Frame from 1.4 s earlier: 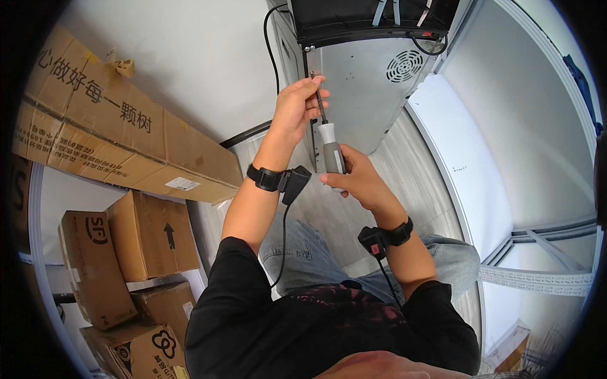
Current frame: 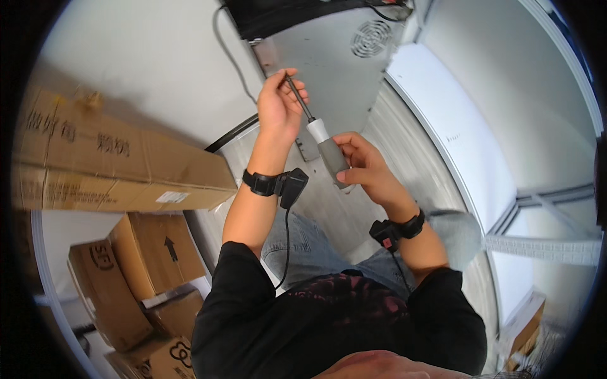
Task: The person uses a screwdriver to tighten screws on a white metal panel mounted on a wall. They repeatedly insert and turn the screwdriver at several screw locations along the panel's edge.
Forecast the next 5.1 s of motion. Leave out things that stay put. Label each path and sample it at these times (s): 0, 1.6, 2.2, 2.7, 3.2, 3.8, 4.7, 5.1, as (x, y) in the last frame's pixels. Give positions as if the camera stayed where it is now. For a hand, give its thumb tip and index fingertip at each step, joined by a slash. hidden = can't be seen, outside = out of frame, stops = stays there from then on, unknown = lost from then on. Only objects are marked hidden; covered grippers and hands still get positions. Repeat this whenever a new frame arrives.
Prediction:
grey-handled screwdriver: (320, 133) (461, 154) (445, 108) (366, 114) (319, 132) (316, 132) (307, 135) (304, 138)
small metal screw: (286, 74) (438, 130) hidden hidden hidden hidden hidden hidden
left hand: (281, 72)/(294, 71) (439, 131)/(437, 128) (404, 97)/(405, 97) (312, 91)/(324, 86) (280, 93)/(295, 86) (280, 91)/(295, 85) (288, 94)/(294, 88) (287, 94)/(293, 89)
right hand: (337, 176)/(331, 144) (467, 161)/(463, 161) (458, 115)/(449, 113) (391, 125)/(378, 119) (341, 146)/(328, 138) (340, 144)/(323, 139) (313, 165)/(316, 138) (308, 176)/(314, 145)

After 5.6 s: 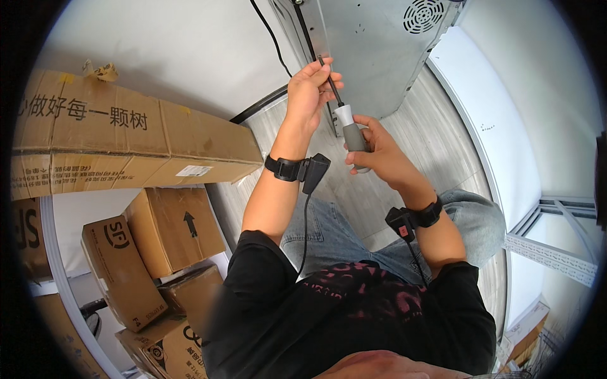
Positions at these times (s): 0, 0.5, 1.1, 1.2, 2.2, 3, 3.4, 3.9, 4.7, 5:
grey-handled screwdriver: (345, 117) (343, 117) (340, 116) (341, 117) (340, 118) (480, 109) (489, 140) (484, 146) (476, 97) (443, 77)
small metal screw: (320, 57) (319, 56) (317, 56) (316, 57) (312, 56) (420, 64) (463, 110) (463, 122) hidden hidden
left hand: (325, 65)/(331, 61) (324, 65)/(330, 60) (323, 65)/(330, 61) (321, 66)/(328, 61) (308, 61)/(323, 61) (437, 66)/(441, 65) (470, 105)/(471, 106) (467, 121)/(468, 119) (443, 81)/(443, 79) (394, 66)/(400, 63)
right hand: (349, 153)/(350, 124) (351, 156)/(350, 122) (345, 159)/(342, 137) (347, 157)/(344, 138) (346, 145)/(344, 130) (495, 118)/(483, 119) (497, 144)/(489, 147) (490, 153)/(485, 154) (489, 105)/(479, 103) (463, 88)/(450, 85)

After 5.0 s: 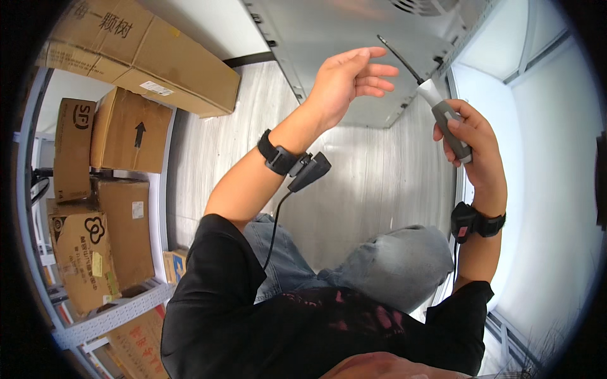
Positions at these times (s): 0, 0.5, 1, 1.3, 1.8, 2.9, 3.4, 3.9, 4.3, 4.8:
grey-handled screwdriver: (432, 94) (299, 99) (291, 95) (288, 95) (285, 92) (276, 101) (274, 102) (276, 103) (275, 104) (281, 103)
left hand: (364, 49)/(384, 55) (280, 47)/(302, 47) (281, 42)/(301, 41) (279, 40)/(299, 38) (280, 41)/(297, 41) (283, 49)/(296, 43) (284, 50)/(295, 44) (284, 52)/(295, 45) (283, 51)/(294, 46) (274, 37)/(292, 44)
right hand: (454, 121)/(440, 111) (293, 119)/(306, 105) (288, 116)/(294, 103) (287, 117)/(289, 104) (271, 114)/(292, 100) (252, 138)/(275, 112) (252, 142)/(273, 117) (252, 148)/(271, 125) (252, 151)/(269, 129) (259, 148)/(278, 129)

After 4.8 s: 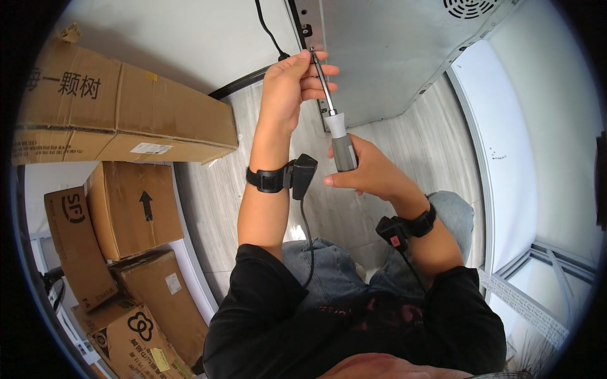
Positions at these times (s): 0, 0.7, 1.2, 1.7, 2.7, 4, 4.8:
grey-handled screwdriver: (337, 126) (342, 133) (467, 114) (501, 171) (496, 172) (359, 125) (342, 127)
small metal screw: (311, 48) (316, 58) (393, 60) (479, 132) (480, 140) hidden hidden
left hand: (305, 51)/(324, 55) (308, 57)/(326, 58) (408, 61)/(417, 61) (489, 128)/(488, 130) (482, 141)/(482, 137) (318, 84)/(333, 78) (318, 82)/(329, 75)
right hand: (330, 183)/(333, 154) (343, 190)/(344, 162) (489, 149)/(475, 126) (506, 181)/(501, 177) (498, 181)/(496, 178) (371, 145)/(373, 145) (349, 146)/(345, 147)

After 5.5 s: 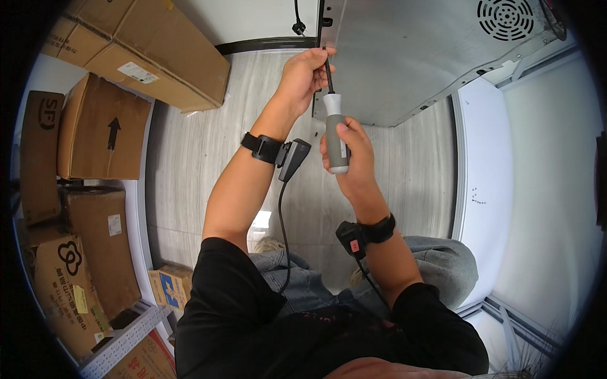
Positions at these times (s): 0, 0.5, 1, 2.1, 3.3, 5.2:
grey-handled screwdriver: (333, 106) (332, 106) (322, 102) (324, 110) stops
left hand: (322, 52)/(335, 52) (324, 52)/(334, 52) (328, 53)/(332, 53) (332, 60)/(329, 59) stops
right hand: (341, 123)/(330, 124) (343, 122)/(326, 122) (318, 129)/(317, 118) (305, 149)/(311, 128) (304, 155)/(306, 132) (302, 152)/(305, 134)

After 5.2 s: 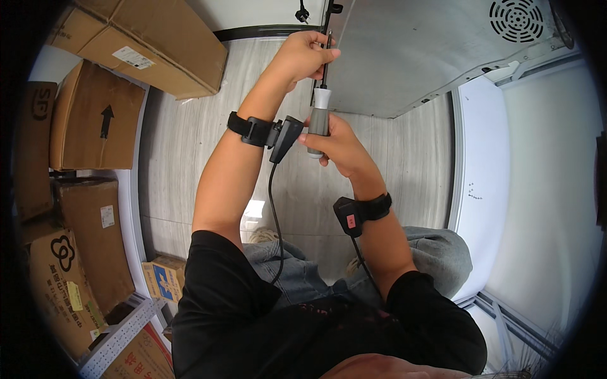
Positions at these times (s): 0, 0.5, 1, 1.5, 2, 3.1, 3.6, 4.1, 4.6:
grey-handled screwdriver: (322, 99) (326, 99) (325, 99) (325, 100) (329, 101) (489, 140) (462, 194) (466, 191) (463, 143)
small metal screw: (330, 33) (328, 33) (330, 32) (329, 32) (330, 35) (461, 99) (447, 147) (445, 144) hidden
left hand: (334, 49)/(333, 45) (334, 50)/(333, 47) (337, 52)/(331, 46) (333, 43)/(333, 45) (330, 35)/(333, 42) (461, 97)/(462, 100) (447, 147)/(446, 145) (444, 144)/(444, 141) (422, 101)/(422, 103)
right hand: (303, 141)/(305, 123) (307, 142)/(310, 119) (308, 139)/(313, 119) (310, 136)/(314, 117) (314, 134)/(317, 117) (495, 160)/(490, 150) (463, 202)/(461, 198) (466, 199)/(465, 195) (467, 157)/(464, 150)

